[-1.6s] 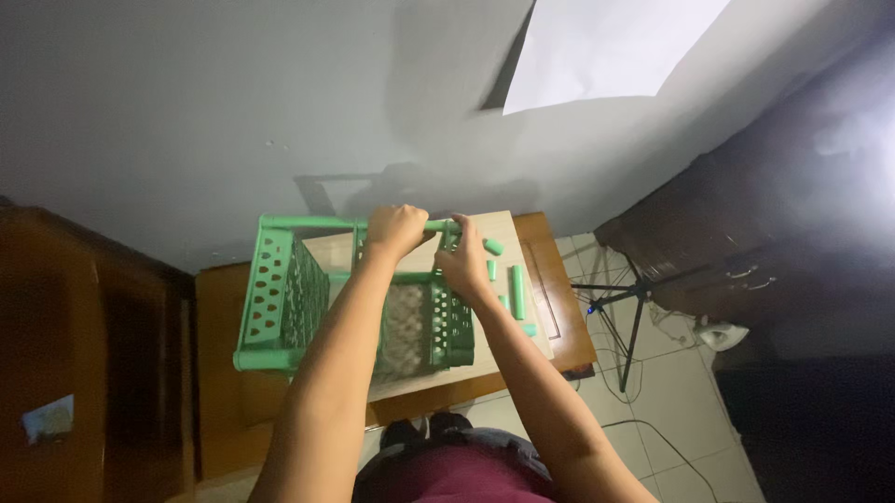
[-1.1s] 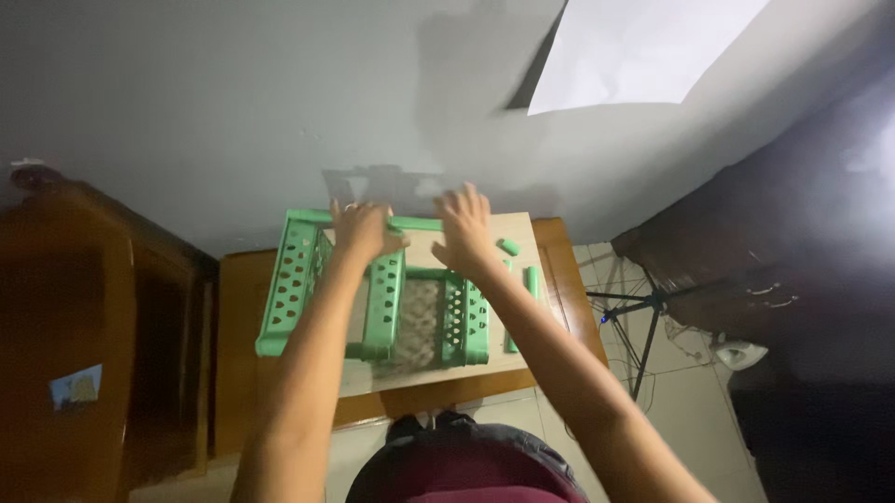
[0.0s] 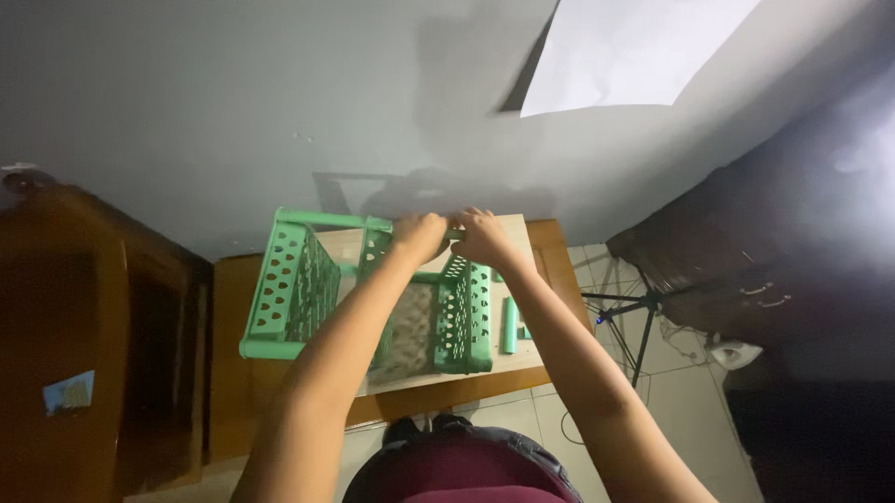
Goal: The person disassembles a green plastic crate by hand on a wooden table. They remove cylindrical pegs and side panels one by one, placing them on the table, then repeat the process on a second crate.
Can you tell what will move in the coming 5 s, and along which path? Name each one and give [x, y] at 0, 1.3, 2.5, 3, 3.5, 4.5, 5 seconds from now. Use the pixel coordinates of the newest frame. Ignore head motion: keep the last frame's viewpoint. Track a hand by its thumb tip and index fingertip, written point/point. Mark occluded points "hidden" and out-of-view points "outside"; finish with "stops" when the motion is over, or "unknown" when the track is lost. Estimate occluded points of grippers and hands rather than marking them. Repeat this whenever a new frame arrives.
green perforated plastic tray: [463, 316] [450, 322] [376, 329] [371, 349] [372, 334] [364, 317] [377, 328]
green perforated plastic tray: [372, 286] [360, 287] [407, 255] [408, 238] [403, 249] [396, 241] [375, 251]
green perforated plastic tray: [291, 286] [292, 273] [411, 176] [418, 160] [414, 177] [408, 167] [386, 178]
long green plastic tube: hidden [456, 244] [449, 287] [465, 267] [477, 298] [483, 303] [489, 304]
long green plastic tube: [422, 278] [424, 290] hidden [443, 310] [446, 302] [458, 296] [470, 292]
short green plastic peg: hidden hidden hidden hidden hidden [459, 349] [479, 357]
left hand: [441, 237]/[438, 232] [446, 235]/[456, 222] [385, 222]/[365, 204] [465, 355]/[438, 353] [466, 348]/[439, 334] [425, 337]/[420, 318] [367, 314]/[353, 316]
right hand: [456, 241]/[453, 225] [454, 256]/[464, 251] [453, 297]/[432, 296] [458, 241]/[451, 267] [467, 285]/[468, 290] [470, 300]/[472, 301] [461, 285]/[457, 297]

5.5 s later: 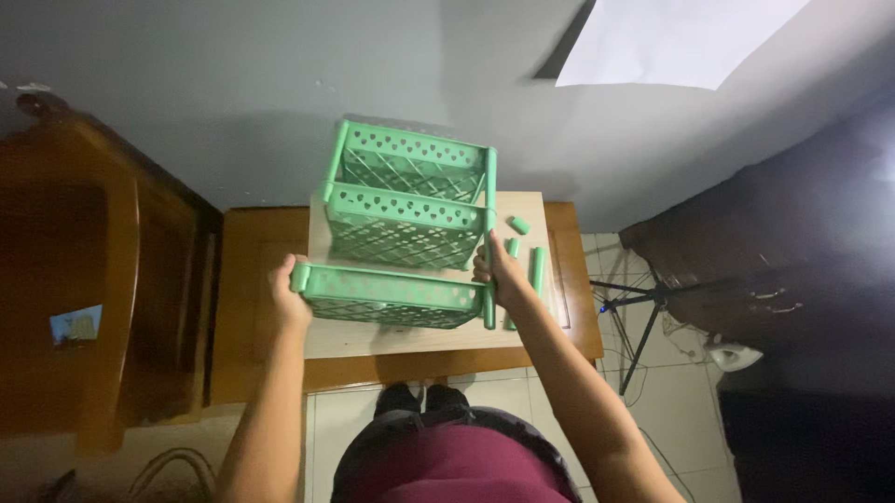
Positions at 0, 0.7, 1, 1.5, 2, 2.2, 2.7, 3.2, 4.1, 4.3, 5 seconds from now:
green perforated plastic tray: [392, 296] [387, 302] [382, 303] [367, 288] [353, 293] [352, 294] [356, 303] [371, 301] [377, 301] [373, 315] [379, 315]
green perforated plastic tray: [407, 228] [401, 231] [400, 231] [371, 211] [361, 211] [365, 209] [374, 217] [378, 215] [383, 207] stops
green perforated plastic tray: [414, 161] [410, 168] [409, 168] [373, 142] [365, 143] [367, 144] [379, 153] [381, 152] [376, 138] stops
long green plastic tube: [489, 254] [487, 262] [486, 264] [471, 233] [460, 243] [461, 243] [472, 238] [464, 237] [469, 228] stops
short green plastic peg: [489, 317] [479, 324] [481, 323] [473, 343] [501, 317] [505, 296] [502, 276] [508, 269] stops
left hand: [287, 261]/[303, 266] [479, 261]/[453, 279] [495, 259]/[490, 271] [474, 208]/[470, 230] [464, 213]/[460, 233] [467, 222]/[463, 240] [471, 278]/[453, 270] [478, 291]/[454, 287] [458, 305]/[435, 286] [435, 333]/[416, 323] [320, 331]/[301, 329]
right hand: [494, 232]/[482, 255] [502, 285]/[491, 291] [470, 313]/[476, 311] [467, 338]/[479, 322] [488, 315]/[493, 319] [491, 294]/[500, 293] [495, 275]/[511, 272] [453, 245]/[450, 258] [489, 226]/[489, 234] [486, 283]/[480, 311] [453, 328]/[451, 340]

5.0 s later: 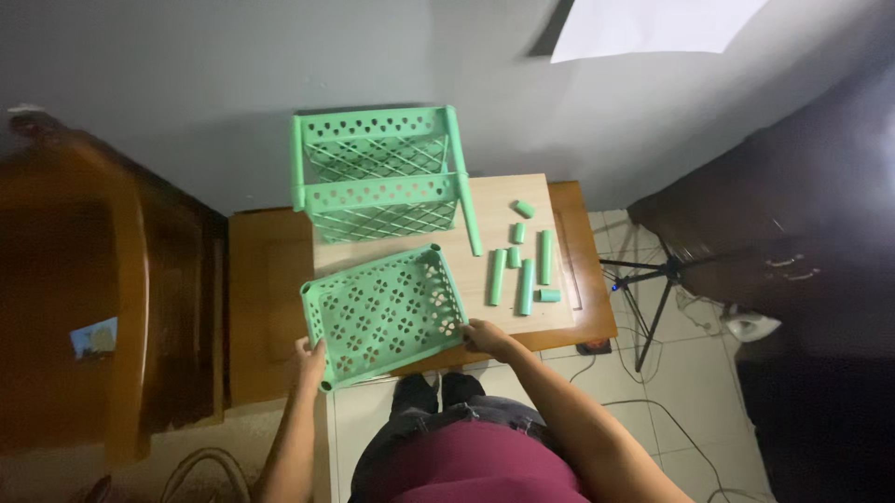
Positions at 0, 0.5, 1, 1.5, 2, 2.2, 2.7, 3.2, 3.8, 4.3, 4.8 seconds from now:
green perforated plastic tray: [385, 314] [368, 317] [265, 376] [236, 385] [243, 359] [248, 354] [255, 345] [264, 335] stops
green perforated plastic tray: [383, 207] [383, 207] [383, 207] [383, 207] [383, 207] [383, 207] [383, 207] [383, 207] [383, 207] [383, 207] [350, 222]
green perforated plastic tray: [375, 144] [375, 144] [375, 144] [375, 144] [375, 144] [375, 144] [375, 144] [375, 144] [375, 144] [375, 144] [349, 157]
long green plastic tube: [470, 224] [470, 224] [470, 224] [470, 224] [470, 224] [470, 224] [470, 224] [470, 224] [470, 224] [467, 213] [446, 222]
left hand: [326, 336]/[308, 334] [322, 367]/[312, 366] [288, 441]/[279, 449] [251, 442]/[258, 440] [271, 414]/[266, 414] [276, 406]/[269, 407] [280, 393]/[287, 390] [274, 412]/[283, 412] [246, 301]/[270, 283] [391, 199]/[390, 185] [439, 181]/[420, 184]
right hand: [459, 324]/[458, 335] [450, 301]/[453, 307] [338, 334]/[348, 306] [308, 418]/[312, 406] [301, 402]/[309, 394] [304, 396]/[314, 387] [307, 381]/[314, 381] [305, 402]/[319, 391] [340, 291]/[334, 289] [475, 205]/[496, 198] [438, 222]/[438, 241]

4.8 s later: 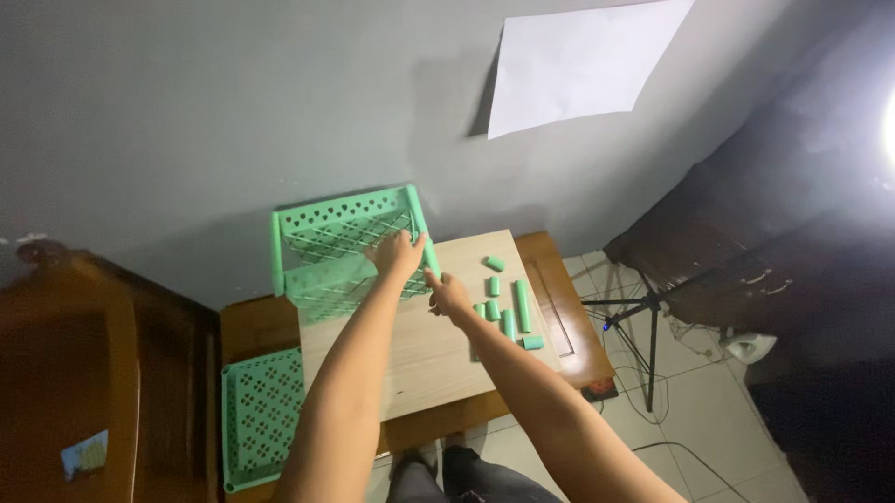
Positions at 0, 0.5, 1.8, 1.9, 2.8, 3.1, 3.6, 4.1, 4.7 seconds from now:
green perforated plastic tray: [350, 279] [349, 282] [369, 296] [370, 297] [367, 319] [364, 323] [369, 331] stops
green perforated plastic tray: [345, 225] [338, 228] [358, 231] [363, 231] [360, 256] [359, 258] stops
long green plastic tube: [434, 268] [434, 267] [465, 288] [465, 296] hidden hidden hidden hidden hidden
left hand: [424, 236]/[408, 240] [429, 238]/[417, 249] [446, 270]/[419, 260] [446, 275]/[423, 265] [449, 312]/[431, 295] [459, 320]/[439, 299] [456, 312]/[437, 287] [441, 230]/[425, 229] [440, 229]/[426, 233]
right hand: [427, 270]/[428, 287] [425, 273]/[438, 290] [461, 299]/[459, 296] [461, 298]/[460, 291] [442, 242]/[438, 260] [431, 239]/[442, 259] [432, 245]/[441, 266] [434, 254]/[447, 272] [434, 255]/[447, 270]

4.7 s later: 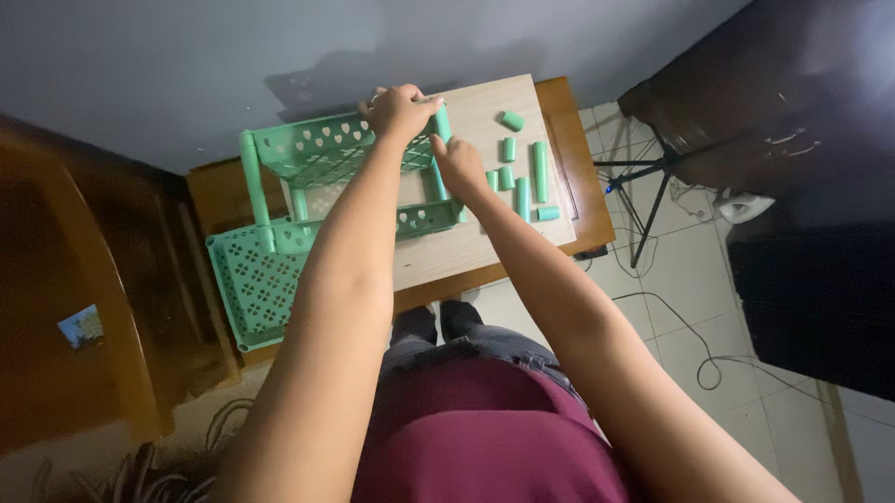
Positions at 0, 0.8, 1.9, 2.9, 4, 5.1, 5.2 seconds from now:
green perforated plastic tray: [364, 228] [369, 232] [417, 165] [420, 174] [403, 146] [375, 124] [368, 123]
green perforated plastic tray: [340, 147] [360, 146] [340, 114] [330, 119] [306, 124] [371, 207] [359, 201]
left hand: [442, 101]/[423, 106] [314, 139]/[273, 108] [299, 161]/[320, 177] [278, 133]/[299, 159] [349, 172]/[346, 156] [339, 215]/[344, 192] [385, 226]/[381, 211]
right hand: [433, 136]/[448, 155] [425, 130]/[451, 115] [337, 209]/[356, 210] [354, 222]/[372, 227] [462, 174]/[469, 166] [421, 176]/[408, 182] [416, 169]/[399, 175]

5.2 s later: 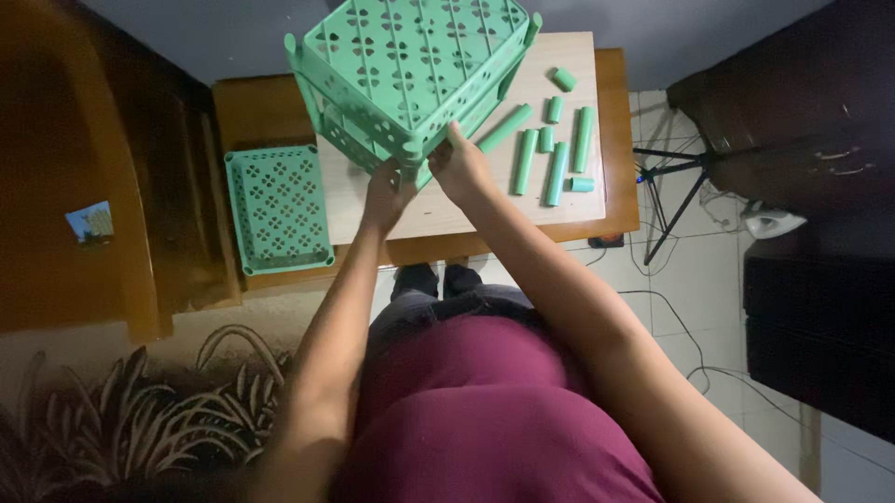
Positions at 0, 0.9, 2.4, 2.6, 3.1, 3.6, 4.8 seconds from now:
green perforated plastic tray: [414, 63] [408, 90] [317, 102] [330, 106] [340, 120] [355, 114] [351, 104]
green perforated plastic tray: [392, 147] [391, 171] [419, 123] [426, 126] [446, 71] [443, 102] hidden
left hand: [415, 176]/[412, 160] [419, 210]/[400, 181] [441, 102]/[439, 68] [447, 98]/[442, 61] [413, 105]/[397, 90] [427, 153]/[418, 136] [286, 203]/[259, 159]
right hand: [455, 121]/[436, 126] [469, 139]/[427, 140] [445, 94]/[441, 58] [431, 83]/[434, 63] [493, 8]/[503, 15] [496, 74]/[510, 82] [480, 132]/[476, 144]

